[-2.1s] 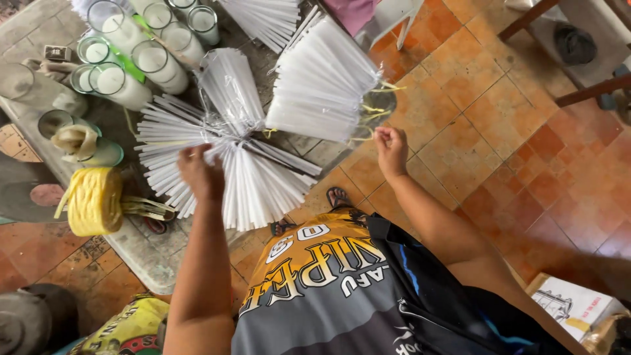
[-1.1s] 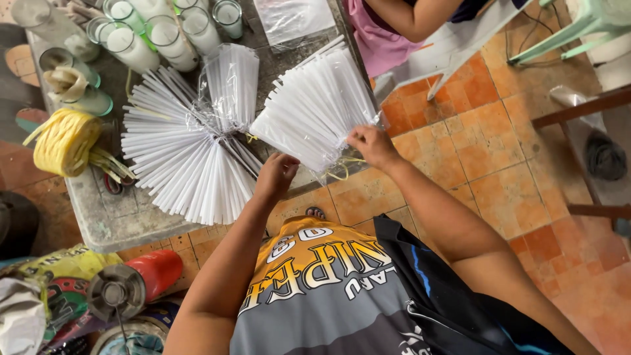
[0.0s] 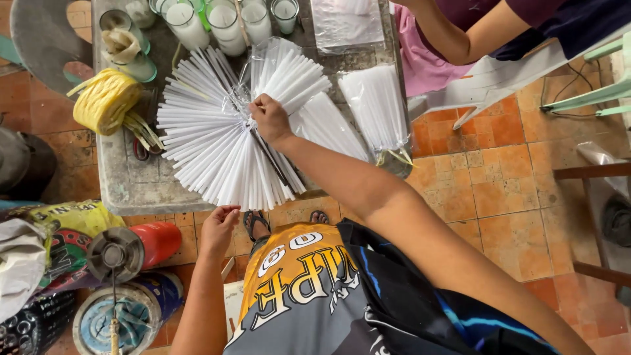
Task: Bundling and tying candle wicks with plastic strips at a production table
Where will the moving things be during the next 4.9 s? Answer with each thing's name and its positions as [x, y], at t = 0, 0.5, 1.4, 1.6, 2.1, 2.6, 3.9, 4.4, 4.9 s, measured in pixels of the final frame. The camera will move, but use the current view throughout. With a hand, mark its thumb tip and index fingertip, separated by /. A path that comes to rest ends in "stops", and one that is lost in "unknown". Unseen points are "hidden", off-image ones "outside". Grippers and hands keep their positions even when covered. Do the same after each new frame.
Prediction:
bagged bundle of white candles with yellow ties: [328, 128] [328, 128] [328, 128] [328, 128] [328, 137] [326, 136] [333, 137] [290, 163] [120, 190]
left hand: [237, 211]/[239, 207] [263, 214]/[264, 212] [278, 210]/[278, 207] [277, 209]/[278, 206] [280, 209]/[281, 205] [346, 201]/[323, 196] [321, 155]/[312, 160] [228, 151]/[230, 173] [16, 176]/[30, 196]
right hand: [248, 103]/[252, 109] [305, 163]/[305, 152] [361, 188]/[360, 182] [359, 189]/[358, 183] [364, 187]/[364, 192] [346, 171]/[348, 177] [374, 138]/[375, 140] [310, 141]/[311, 142] [103, 180]/[114, 178]

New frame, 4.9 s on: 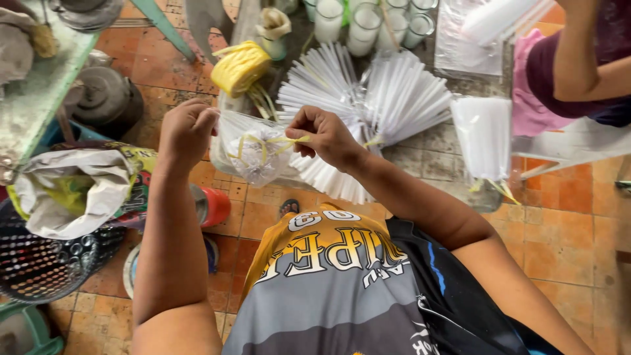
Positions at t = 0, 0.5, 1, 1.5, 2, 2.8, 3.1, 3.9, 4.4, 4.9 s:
bagged bundle of white candles with yellow ties: [256, 148] [227, 135] [221, 136] [218, 129] [214, 129] [215, 126] [215, 127] [220, 126] [222, 130] [220, 131]
left hand: [214, 112]/[216, 132] [192, 106]/[188, 125] [176, 122]/[188, 116] [193, 128]/[189, 128] [189, 112]/[189, 112] [180, 107]/[179, 103] [172, 99]/[168, 99] [180, 93]/[177, 89] [183, 88]/[186, 89] [179, 94]/[183, 97]
right hand: [287, 132]/[291, 132] [247, 130]/[247, 112] [213, 153]/[227, 111] [214, 150]/[227, 114] [216, 131]/[217, 102] [191, 98]/[192, 96] [195, 94]/[194, 89] [198, 91]/[195, 60] [219, 122]/[221, 80] [233, 102]/[232, 98]

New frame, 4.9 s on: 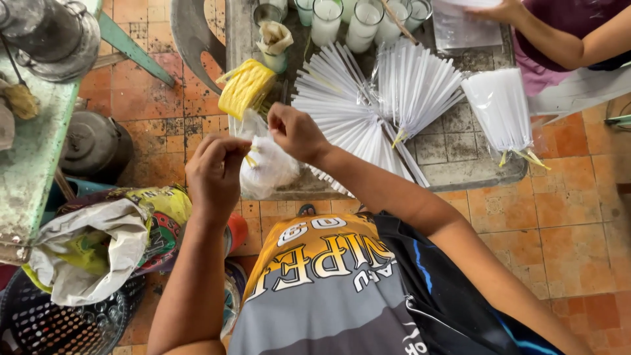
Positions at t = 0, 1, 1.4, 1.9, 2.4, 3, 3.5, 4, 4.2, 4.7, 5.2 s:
bagged bundle of white candles with yellow ties: [267, 163] [261, 167] [263, 163] [268, 164] [272, 163] [265, 155] [270, 165] [272, 163] [275, 163] [273, 160] [279, 158]
left hand: [242, 140]/[248, 142] [253, 136]/[244, 121] [266, 189]/[259, 184] [272, 176]/[260, 174] [268, 164]/[253, 167] [267, 169]/[263, 167] [266, 167]/[262, 166] [268, 162]/[256, 161] [271, 163]/[257, 159] [269, 158]/[258, 159] [272, 160]/[263, 156]
right hand: [272, 130]/[272, 127] [246, 139]/[252, 143] [241, 139]/[256, 141] [240, 148]/[257, 147] [243, 149]/[256, 147] [256, 134]/[240, 98] [247, 141]/[249, 139] [245, 128]/[241, 125] [245, 126]/[240, 125] [252, 132]/[249, 129] [389, 113]/[392, 109]

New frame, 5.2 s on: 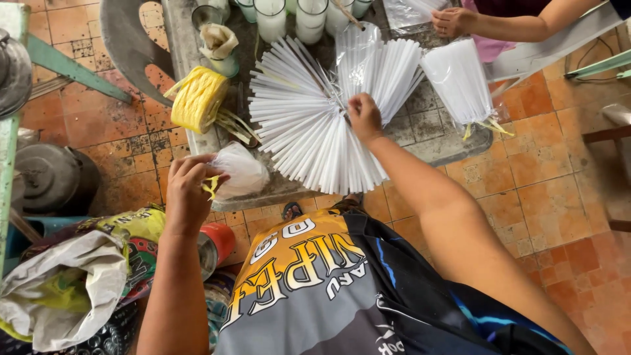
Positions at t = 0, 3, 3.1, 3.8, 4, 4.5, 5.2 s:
left hand: [230, 175]/[220, 173] [232, 173]/[223, 171] [234, 175]/[225, 172] [231, 177]/[221, 173] [232, 173]/[220, 171] [251, 175]/[243, 173] [232, 184]/[221, 161]
right hand: [349, 105]/[351, 101] outside [309, 76]/[303, 58] [210, 168]/[214, 165] [250, 162]/[234, 148] [244, 202]/[221, 151] [224, 185]/[219, 162]

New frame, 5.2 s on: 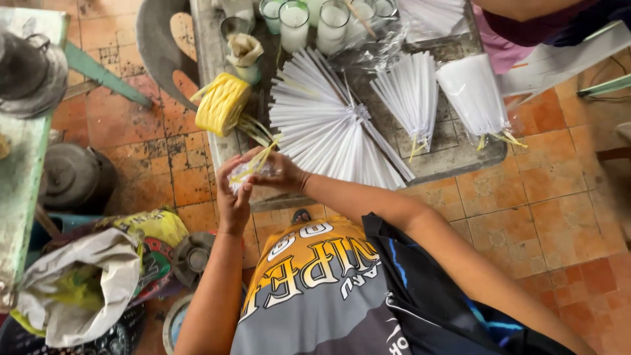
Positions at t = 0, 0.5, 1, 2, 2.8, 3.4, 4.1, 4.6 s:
bagged bundle of white candles with yellow ties: [252, 175] [254, 171] [252, 172] [236, 176] [254, 185] [256, 179] [258, 178] [263, 179]
left hand: [250, 184]/[240, 162] [238, 174]/[237, 165] [244, 168]/[238, 162] [240, 196]/[205, 156] [257, 189]/[232, 151] [242, 161]/[240, 163] [266, 204]/[219, 145] [270, 184]/[233, 137]
right hand: [242, 185]/[238, 163] [246, 181]/[236, 160] [248, 174]/[234, 157] [241, 194]/[230, 153] [254, 180]/[242, 157] [265, 160]/[266, 156] [263, 155]/[262, 153] [266, 153]/[265, 151]

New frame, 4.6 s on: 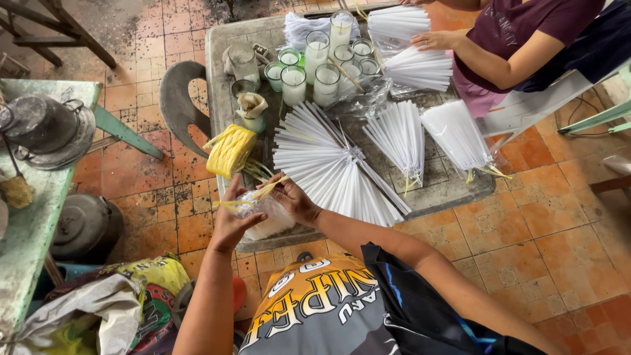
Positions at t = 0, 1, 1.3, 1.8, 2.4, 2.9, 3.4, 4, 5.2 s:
bagged bundle of white candles with yellow ties: [264, 213] [262, 217] [262, 220] stops
left hand: [270, 217]/[238, 176] [267, 205]/[260, 189] [265, 203]/[261, 191] [268, 202]/[264, 197] [267, 197]/[267, 181] [245, 206]/[237, 205] [235, 207]/[232, 184] [252, 185]/[253, 173] [238, 178]/[237, 198]
right hand: [267, 188]/[266, 187] [260, 200]/[261, 197] [257, 206]/[259, 198] [252, 206]/[241, 183] [241, 225]/[237, 195] [243, 227]/[234, 198] [231, 211]/[233, 208] [227, 214]/[240, 207] [235, 214]/[243, 204]

